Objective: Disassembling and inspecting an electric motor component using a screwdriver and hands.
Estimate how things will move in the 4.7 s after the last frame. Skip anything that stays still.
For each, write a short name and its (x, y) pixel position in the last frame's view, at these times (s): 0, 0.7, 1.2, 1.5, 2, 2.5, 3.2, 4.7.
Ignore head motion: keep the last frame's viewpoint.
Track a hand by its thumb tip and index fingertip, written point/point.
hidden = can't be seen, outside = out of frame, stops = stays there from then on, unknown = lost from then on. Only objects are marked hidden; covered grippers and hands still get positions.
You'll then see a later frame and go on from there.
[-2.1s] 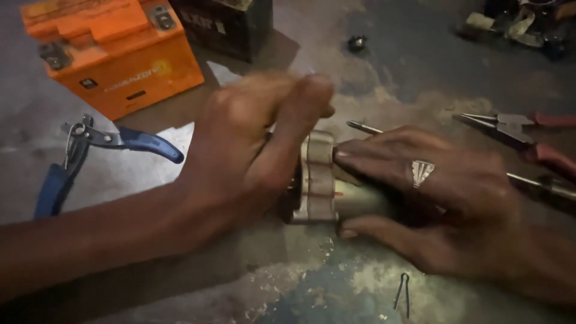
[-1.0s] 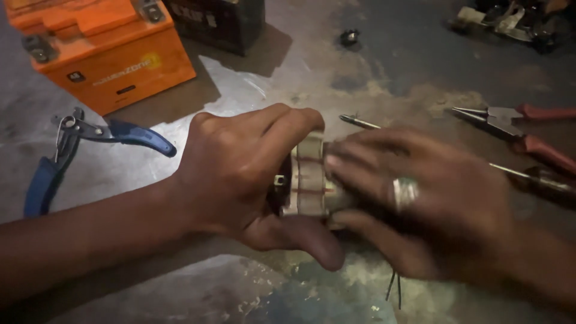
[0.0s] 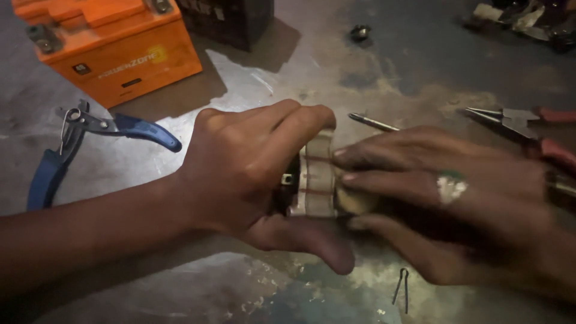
silver metal starter motor: (324, 178) (336, 180) (335, 184) (332, 183) (330, 183) (337, 187) (332, 188) (333, 192)
small folded piece of brown sandpaper: (355, 198) (434, 136) (373, 168) (361, 178) (344, 176) hidden hidden hidden
left hand: (340, 269)/(320, 120) (343, 266)/(320, 122) (343, 268)/(320, 124) (345, 267)/(321, 123) (349, 265)/(324, 125) (359, 268)/(330, 127) (361, 246)/(331, 122) (355, 269)/(333, 124)
right hand: (357, 226)/(352, 175) (441, 153)/(431, 119) (408, 175)/(385, 169) (388, 188)/(374, 185) (367, 192)/(355, 165) (357, 182)/(354, 173) (349, 191)/(358, 176) (358, 177)/(349, 165)

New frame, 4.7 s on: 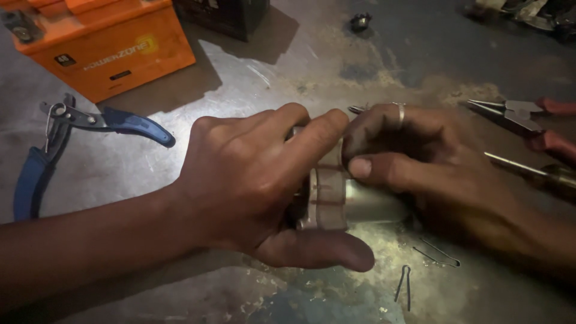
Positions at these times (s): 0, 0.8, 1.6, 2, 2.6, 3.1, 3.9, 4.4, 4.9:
left hand: (362, 269)/(338, 116) (359, 270)/(337, 120) (370, 275)/(339, 119) (365, 275)/(327, 126) (367, 274)/(335, 124) (367, 273)/(330, 125) (365, 279)/(328, 130) (364, 281)/(329, 131) (363, 275)/(328, 129)
right hand: (363, 172)/(353, 158) (371, 187)/(363, 172) (354, 176)/(350, 157) (363, 192)/(358, 139) (356, 215)/(343, 152) (354, 207)/(344, 155) (366, 186)/(358, 173) (372, 207)/(368, 176) (370, 177)/(362, 165)

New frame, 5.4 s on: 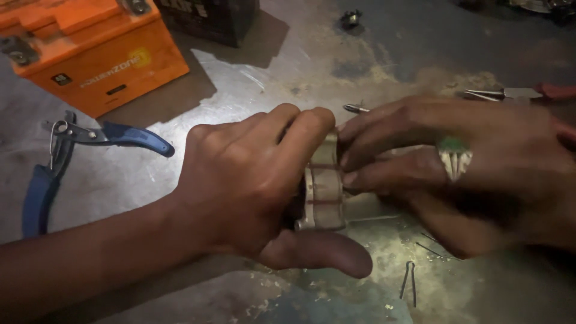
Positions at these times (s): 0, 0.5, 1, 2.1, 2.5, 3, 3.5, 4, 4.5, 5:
silver metal starter motor: (331, 187) (332, 189) (345, 191) (344, 193) (348, 190) (349, 187) (337, 189) (335, 193) (329, 190) (351, 188)
small folded piece of brown sandpaper: (351, 185) (352, 186) (384, 139) (365, 154) (358, 167) (355, 161) (350, 170) (350, 176) (362, 160) (371, 146)
left hand: (361, 276)/(319, 125) (360, 274)/(316, 130) (365, 237)/(320, 121) (372, 241)/(334, 148) (374, 244)/(337, 153) (370, 246)/(336, 152) (366, 247)/(333, 159) (366, 242)/(337, 156) (364, 247)/(331, 153) (356, 239)/(325, 149)
right hand: (377, 187)/(356, 179) (376, 199)/(358, 185) (408, 137)/(389, 136) (399, 160)/(384, 153) (388, 190)/(377, 172) (384, 172)/(374, 153) (376, 198)/(368, 183) (370, 202)/(366, 186) (359, 209)/(354, 184) (382, 161)/(370, 144)

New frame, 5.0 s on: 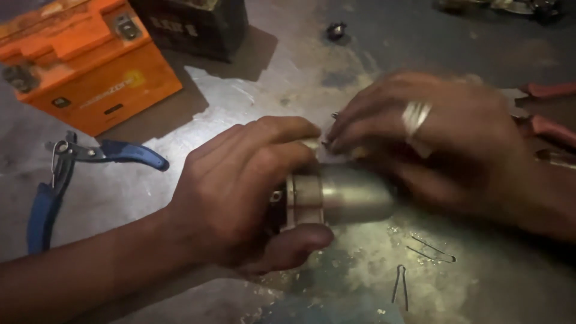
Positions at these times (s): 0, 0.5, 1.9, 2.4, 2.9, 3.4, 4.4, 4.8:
silver metal starter motor: (326, 193) (322, 197) (301, 188) (324, 194) (311, 189) (303, 189) (303, 192) (308, 191)
small folded piece of brown sandpaper: (348, 154) (357, 143) (347, 179) (372, 171) (326, 176) (320, 170) (323, 181) (338, 168)
left hand: (333, 240)/(301, 159) (340, 297)/(305, 147) (327, 198)/(322, 180) (327, 234)/(317, 160) (310, 216)/(307, 133) (301, 203)/(304, 133) (292, 193)/(293, 138) (295, 188)/(291, 144)
right hand: (355, 167)/(343, 152) (377, 146)/(359, 121) (369, 187)/(355, 174) (389, 172)/(375, 160) (367, 217)/(351, 200) (357, 210)/(335, 192) (390, 217)/(328, 194) (378, 208)/(332, 204)

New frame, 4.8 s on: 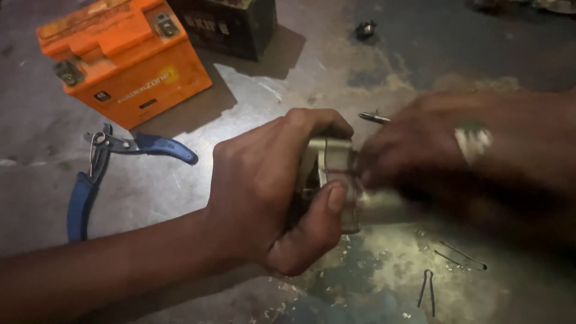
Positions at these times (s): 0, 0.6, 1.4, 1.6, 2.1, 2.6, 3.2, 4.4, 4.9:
small folded piece of brown sandpaper: (374, 163) (408, 139) hidden hidden hidden hidden (358, 180) (362, 194) (364, 195)
right hand: (409, 207)/(361, 200) (414, 135)/(404, 120) (410, 211)/(365, 183) (415, 210)/(367, 183) (420, 215)/(358, 187) (404, 197)/(363, 174) (403, 211)/(360, 192) (407, 250)/(357, 212) (417, 258)/(366, 224)

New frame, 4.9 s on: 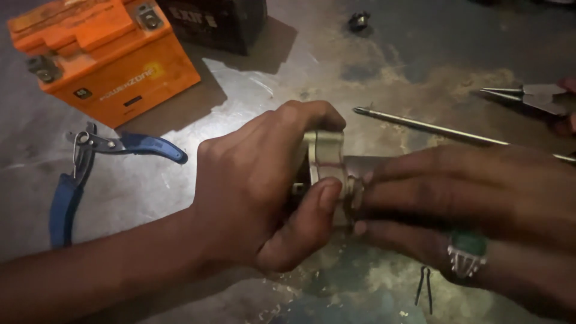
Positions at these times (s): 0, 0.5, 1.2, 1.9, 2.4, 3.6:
silver metal starter motor: (337, 176) (330, 177) (331, 174) (333, 182) (343, 184) (344, 186)
small folded piece of brown sandpaper: (354, 191) (344, 190) (353, 178) (375, 178) (398, 135) (392, 150)
left hand: (328, 177)/(326, 122) (324, 177)/(322, 120) (325, 175)/(323, 118) (324, 177)/(318, 120) (365, 282)/(335, 124) (356, 235)/(335, 130)
right hand: (410, 255)/(357, 221) (410, 253)/(358, 217) (425, 234)/(365, 198) (391, 180)/(383, 171) (407, 149)/(407, 141) (406, 150)/(395, 144)

